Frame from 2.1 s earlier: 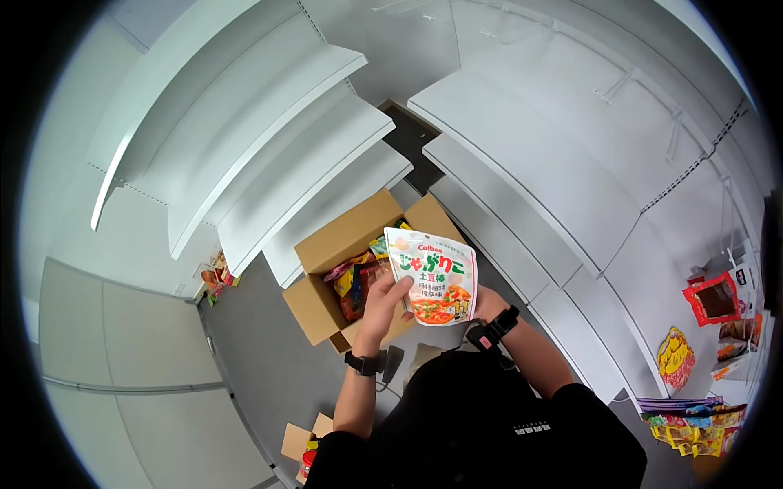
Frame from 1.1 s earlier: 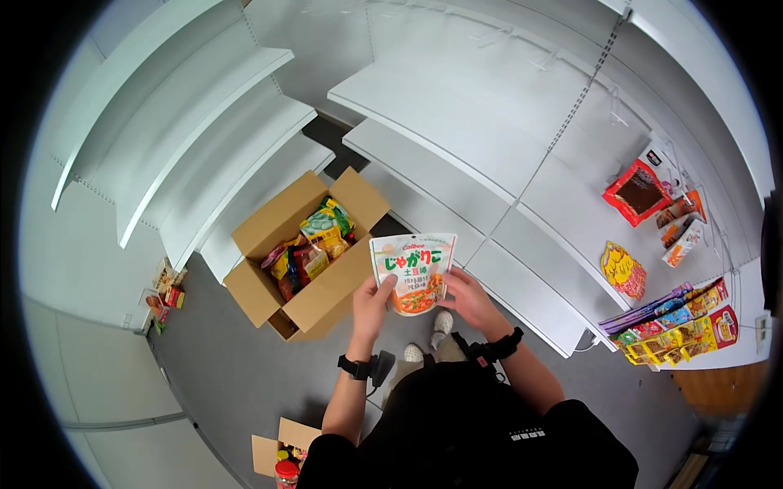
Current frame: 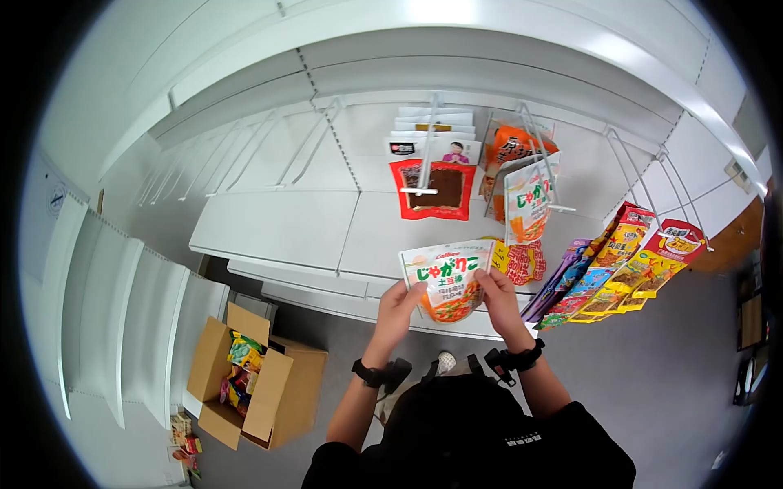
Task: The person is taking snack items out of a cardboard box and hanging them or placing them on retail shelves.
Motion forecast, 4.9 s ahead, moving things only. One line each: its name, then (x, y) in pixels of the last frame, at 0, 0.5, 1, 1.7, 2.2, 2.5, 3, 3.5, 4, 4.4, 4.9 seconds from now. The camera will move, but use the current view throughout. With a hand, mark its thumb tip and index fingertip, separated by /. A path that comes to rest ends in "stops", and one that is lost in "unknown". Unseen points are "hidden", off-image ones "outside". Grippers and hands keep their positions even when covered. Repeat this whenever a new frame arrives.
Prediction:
white Calbee Jagarico pouch: (448, 280) (534, 249) (536, 243) (535, 238) (530, 220) (528, 210) (525, 201) stops
left hand: (422, 287)/(428, 278) (502, 238)/(506, 238) (505, 232)/(509, 234) (505, 226)/(508, 230) (499, 206)/(497, 220) (496, 198)/(494, 214) (497, 196)/(493, 207) (499, 188)/(494, 204) (493, 207)/(490, 205) (453, 228)/(454, 222) (341, 301)/(349, 296)
right hand: (481, 271)/(470, 272) (564, 250)/(555, 245) (567, 245)/(557, 242) (565, 239)/(556, 238) (560, 220)/(551, 221) (559, 209)/(550, 211) (555, 203)/(546, 208) (554, 195)/(546, 203) (554, 210)/(543, 215) (541, 241)/(521, 240) (465, 265)/(444, 270)

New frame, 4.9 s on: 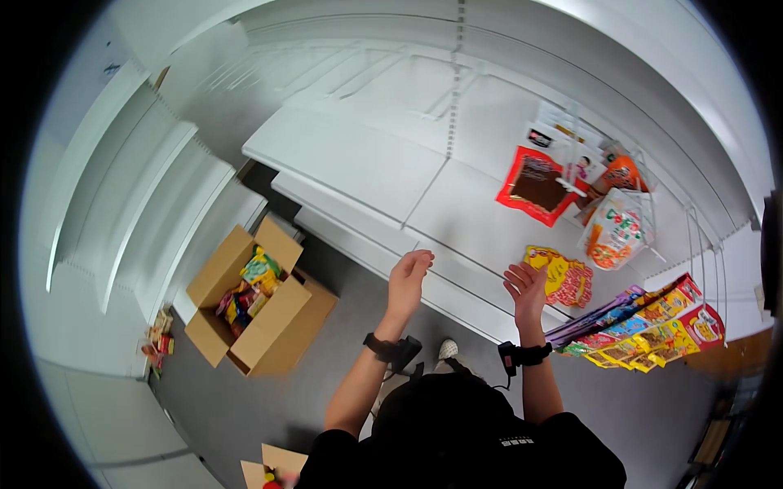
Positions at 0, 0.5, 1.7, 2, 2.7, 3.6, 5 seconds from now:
small yellow spicy snack packet: (257, 306) (257, 306) (257, 306) (257, 306) (257, 306) (245, 296) (256, 254)
left hand: (426, 257)/(431, 255) (271, 335)/(279, 330) (216, 329)/(222, 328) (226, 325)/(232, 325) (243, 312)/(248, 317) (245, 301)/(249, 305) (226, 265)/(232, 257)
right hand: (546, 268)/(521, 264) (382, 278)/(371, 287) (258, 254)/(257, 270) (267, 252)/(266, 267) (285, 257)/(281, 269) (271, 276)/(270, 289) (258, 248)/(261, 249)

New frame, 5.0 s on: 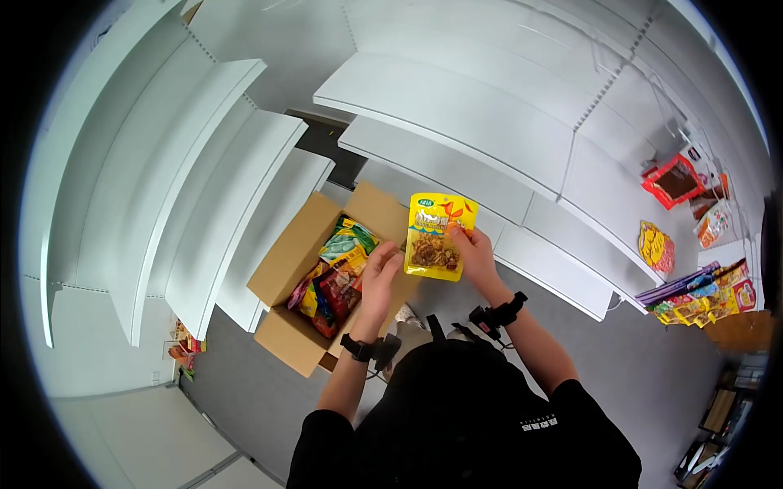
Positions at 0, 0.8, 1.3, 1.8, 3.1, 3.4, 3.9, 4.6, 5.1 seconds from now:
small yellow spicy snack packet: (438, 236) (585, 301) (618, 362) (655, 375) (741, 316) (742, 311) (742, 303) stops
left hand: (395, 257)/(395, 244) (560, 340)/(559, 334) (599, 393)/(597, 389) (639, 397)/(637, 393) (725, 334)/(725, 326) (726, 330)/(726, 322) (723, 327)/(723, 320) (715, 329)/(714, 322) (694, 343)/(692, 336)
right hand: (454, 229)/(447, 229) (610, 299)/(598, 293) (638, 360)/(628, 355) (669, 375)/(663, 370) (747, 317)/(744, 314) (749, 311)/(745, 309) (749, 305)/(744, 301) (740, 328)/(736, 320) (733, 319)/(727, 321)

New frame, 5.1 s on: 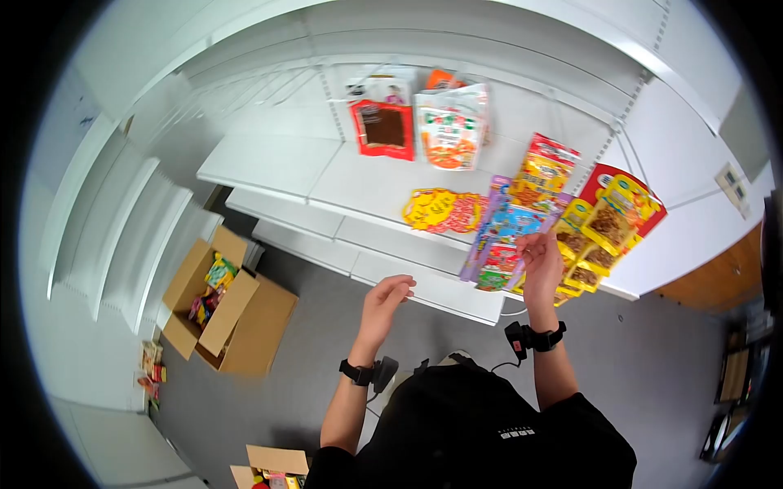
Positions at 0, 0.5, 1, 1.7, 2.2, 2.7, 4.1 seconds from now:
left hand: (404, 287)/(411, 279) (270, 342)/(276, 333) (232, 348)/(236, 341) (203, 301)/(208, 297) (199, 296)/(204, 294) (190, 294)/(195, 293) (221, 275)/(221, 279)
right hand: (555, 234)/(532, 242) (352, 243)/(344, 259) (265, 250)/(266, 264) (247, 222)/(247, 233) (251, 213)/(251, 223) (239, 211)/(240, 221) (226, 235)/(223, 242)

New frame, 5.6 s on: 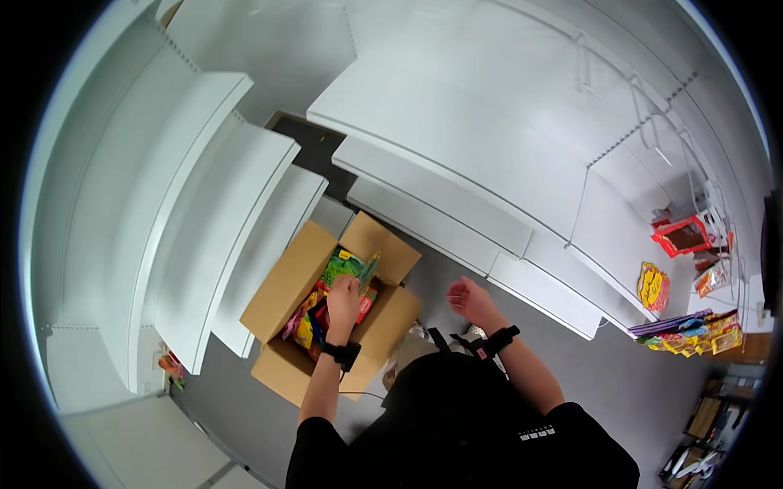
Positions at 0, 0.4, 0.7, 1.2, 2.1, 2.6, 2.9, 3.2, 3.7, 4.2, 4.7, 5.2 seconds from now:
yellow and green broad bean bag: (366, 276) (471, 278) (559, 301) (617, 302) (672, 242) (672, 234) (668, 227) (669, 192) (658, 171) stops
left hand: (355, 282)/(355, 284) (448, 285)/(447, 285) (556, 299)/(553, 299) (624, 301)/(625, 294) (659, 250)/(662, 213) (656, 240)/(661, 203) (652, 234)/(654, 196) (651, 232)/(651, 194) (635, 227)/(632, 194) (602, 254)/(600, 226) (546, 289)/(537, 273) (481, 320)/(476, 313)
right hand: (464, 278)/(454, 287) (512, 277)/(503, 281) (571, 301)/(575, 280) (623, 302)/(617, 296) (691, 256)/(684, 253) (692, 249)/(686, 244) (689, 239)/(683, 235) (688, 206)/(681, 202) (677, 183)/(670, 181) (663, 226)/(660, 220) (635, 254)/(627, 249) (584, 259)/(574, 259)

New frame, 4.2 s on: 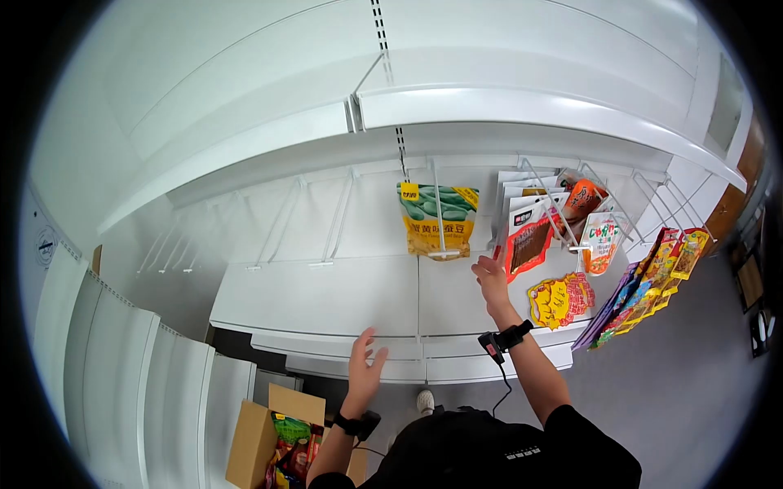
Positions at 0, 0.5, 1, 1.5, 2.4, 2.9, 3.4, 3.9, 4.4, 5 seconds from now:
green pea snack bag: (291, 429) (291, 429) (291, 429) (291, 429) (291, 429) (291, 429) (293, 428) (301, 431) (275, 438) (275, 437)
left hand: (385, 351)/(372, 331) (356, 400)/(349, 390) (336, 436)/(335, 432) (306, 459)/(308, 457) (284, 439)/(289, 445) (281, 426)/(269, 417) (278, 421)/(271, 411) (285, 426)/(284, 425) (260, 449)/(258, 447) (236, 450)/(240, 446)
right hand: (475, 265)/(479, 259) (458, 315)/(451, 314) (407, 352)/(403, 356) (340, 390)/(339, 394) (294, 422)/(293, 427) (292, 429)/(292, 435) (303, 434)/(303, 440) (315, 436)/(315, 441) (326, 424)/(323, 430) (305, 436)/(305, 416)

